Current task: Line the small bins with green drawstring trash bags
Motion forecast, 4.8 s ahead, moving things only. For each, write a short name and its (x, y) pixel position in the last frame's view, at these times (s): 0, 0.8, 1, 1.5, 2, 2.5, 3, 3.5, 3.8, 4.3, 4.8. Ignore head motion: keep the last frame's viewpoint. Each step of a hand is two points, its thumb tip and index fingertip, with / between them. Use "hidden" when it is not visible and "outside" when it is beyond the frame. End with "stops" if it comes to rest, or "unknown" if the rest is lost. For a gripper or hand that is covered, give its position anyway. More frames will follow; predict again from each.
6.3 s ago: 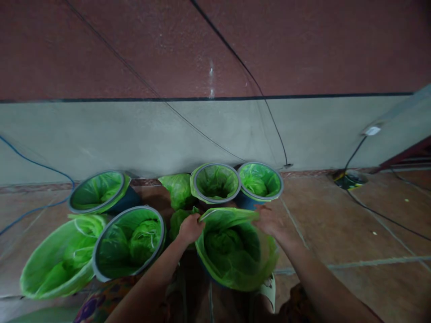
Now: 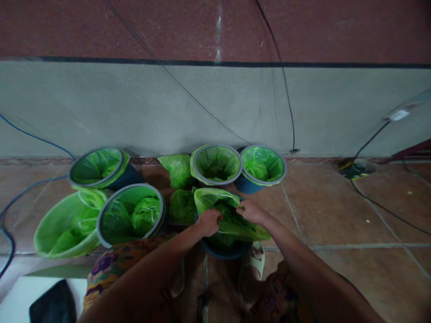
green bag with white drawstring: (228, 220) (230, 219) (228, 222) (218, 230) (225, 227) (229, 225) (225, 224) (224, 226) (226, 228) (227, 222) (226, 220)
left hand: (216, 225)/(222, 222) (225, 203)/(227, 204) (227, 191)/(231, 193) (234, 177)/(236, 180) (245, 201)/(247, 207) (246, 209)/(248, 217) (234, 193)/(235, 205) (234, 202)/(242, 203) (236, 199)/(242, 200) (232, 194)/(237, 195) (224, 196)/(227, 199)
right hand: (237, 210)/(239, 215) (242, 186)/(241, 184) (247, 181)/(245, 178) (219, 203)/(222, 200) (251, 174)/(247, 179) (262, 168)/(254, 166) (237, 192)/(235, 198) (247, 197)/(241, 201) (236, 200)/(229, 201) (241, 191)/(237, 194) (255, 194)/(255, 198)

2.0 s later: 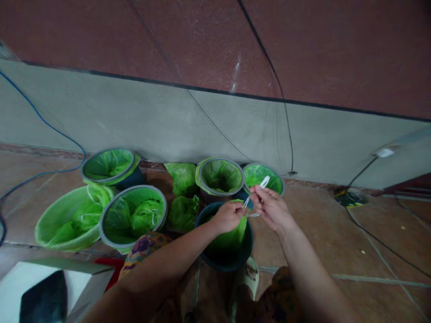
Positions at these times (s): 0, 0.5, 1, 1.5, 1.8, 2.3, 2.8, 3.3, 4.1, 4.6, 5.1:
left hand: (247, 212)/(248, 218) (247, 220)/(248, 227) (236, 204)/(237, 215) (236, 211)/(244, 214) (239, 208)/(244, 210) (235, 203)/(239, 205) (227, 206)/(229, 209) (230, 201)/(229, 208) (240, 209)/(241, 217) (238, 210)/(237, 208) (236, 209)/(243, 207)
right hand: (255, 186)/(251, 191) (265, 182)/(258, 180) (240, 203)/(237, 208) (248, 209)/(242, 212) (239, 209)/(233, 209) (243, 202)/(239, 205) (255, 207)/(255, 211) (255, 207)/(255, 208) (238, 218)/(235, 218) (238, 218)/(240, 225) (239, 211)/(233, 213)

